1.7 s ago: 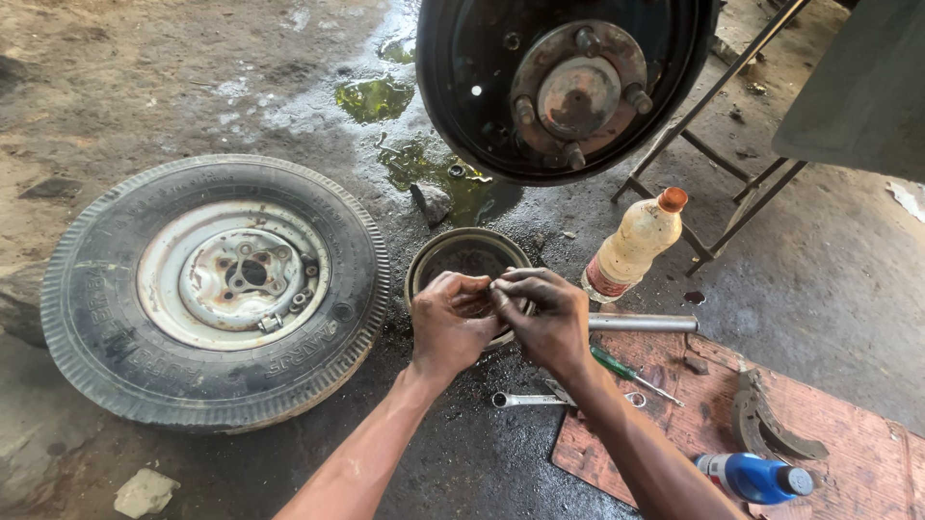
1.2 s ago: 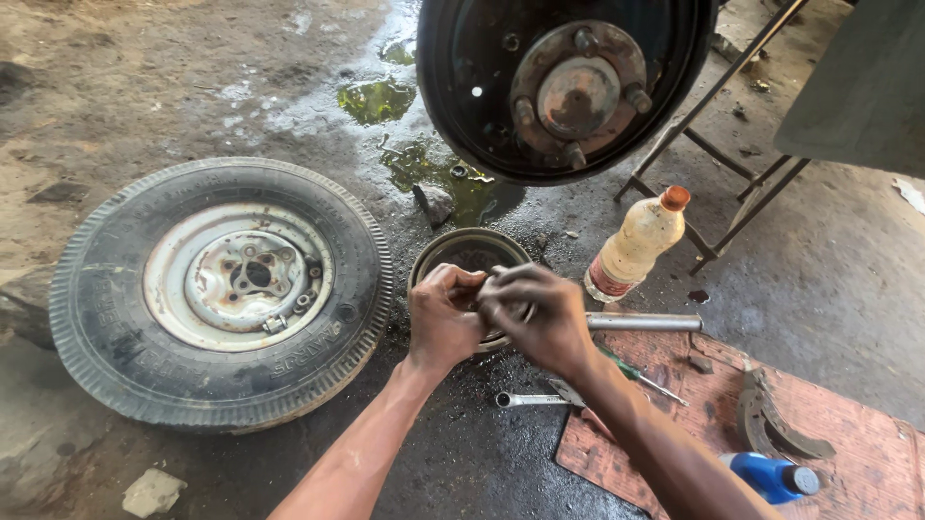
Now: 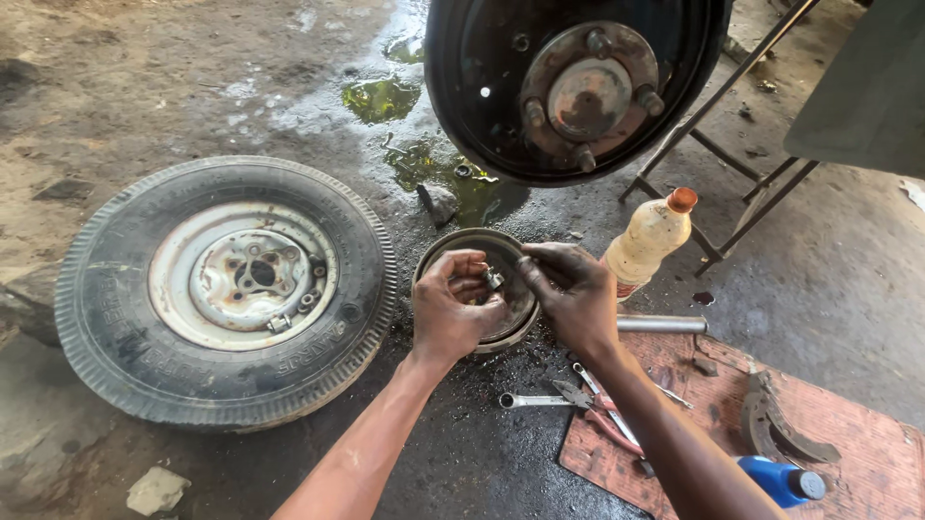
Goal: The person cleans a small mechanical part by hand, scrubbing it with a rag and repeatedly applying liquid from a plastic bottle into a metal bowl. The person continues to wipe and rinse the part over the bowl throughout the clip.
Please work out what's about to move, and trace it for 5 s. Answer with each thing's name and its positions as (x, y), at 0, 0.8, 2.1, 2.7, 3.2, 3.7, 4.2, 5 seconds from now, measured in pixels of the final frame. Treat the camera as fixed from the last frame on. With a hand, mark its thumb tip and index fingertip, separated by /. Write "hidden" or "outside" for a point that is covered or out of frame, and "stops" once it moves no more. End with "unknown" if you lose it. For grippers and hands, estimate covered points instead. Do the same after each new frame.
small metal cylindrical part: (491, 279) (493, 283) (512, 299) (508, 301) (510, 307) (512, 311) (516, 316) (504, 310)
small dark scrubbing rag: (541, 266) (548, 263) (543, 265) (561, 263) (540, 268) stops
left hand: (506, 294)/(484, 260) (498, 300)/(490, 271) (517, 316)/(504, 318) (510, 318)/(505, 304) (520, 320)/(503, 312) (515, 323)/(497, 319) (519, 335)/(504, 318) (498, 295)/(499, 284)
right hand: (522, 269)/(523, 249) (543, 265)/(536, 254) (530, 262)/(532, 278) (551, 263)/(554, 277) (528, 272)/(529, 285) (532, 266)/(539, 280) (541, 264)/(551, 276) (530, 262)/(538, 275)

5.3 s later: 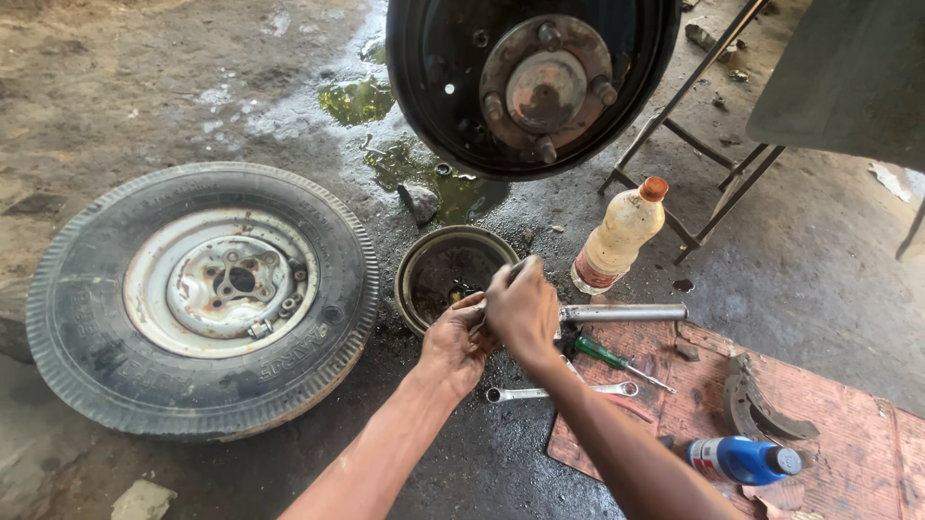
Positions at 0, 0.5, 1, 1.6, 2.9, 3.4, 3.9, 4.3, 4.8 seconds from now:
small dark scrubbing rag: (516, 272) (512, 260) (544, 258) (517, 270) (550, 248) (507, 258) (548, 254) (515, 268) (518, 268)
left hand: (483, 307)/(487, 292) (483, 297)/(489, 286) (478, 296)/(484, 290) (483, 299)/(494, 293) (479, 299)/(482, 296) (481, 317)/(487, 306) (483, 304)/(493, 294) (485, 328)/(491, 299) (480, 313)/(493, 295)
right hand: (512, 266)/(518, 277) (508, 251)/(517, 260) (541, 251)/(548, 263) (513, 266)/(521, 275) (541, 246)/(545, 255) (505, 253)/(509, 258) (537, 252)/(536, 260) (509, 262)/(513, 271) (511, 262)/(521, 267)

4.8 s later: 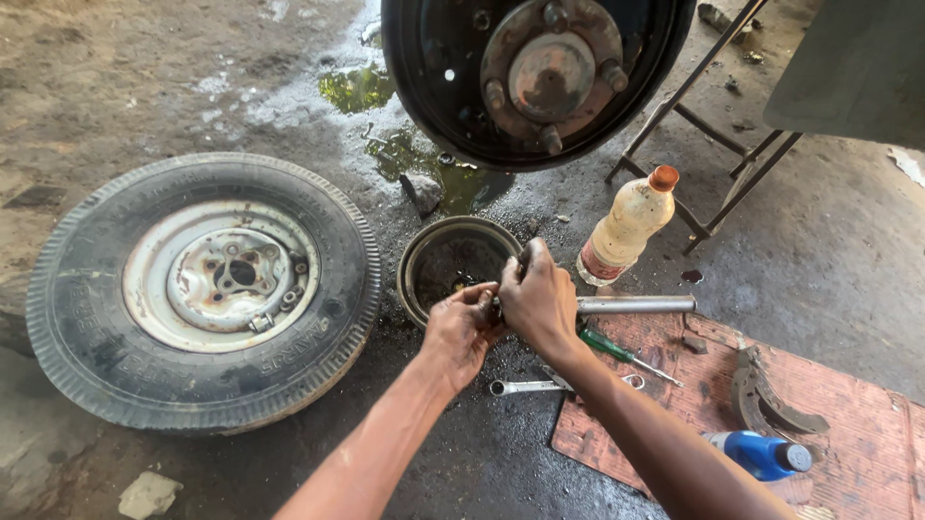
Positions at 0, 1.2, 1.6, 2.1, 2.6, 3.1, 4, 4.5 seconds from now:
small metal cylindrical part: (493, 303) (502, 302) (486, 307) (496, 304) (476, 314) stops
small dark scrubbing rag: (522, 261) (537, 236) (512, 261) (525, 252) (499, 263) (497, 260) (498, 266) (505, 268)
right hand: (514, 255)/(525, 260) (531, 239)/(538, 244) (507, 261)/(512, 267) (520, 249)/(524, 253) (495, 255)/(503, 255) (492, 253)/(498, 261) (496, 262)/(504, 260) (505, 258)/(511, 266)

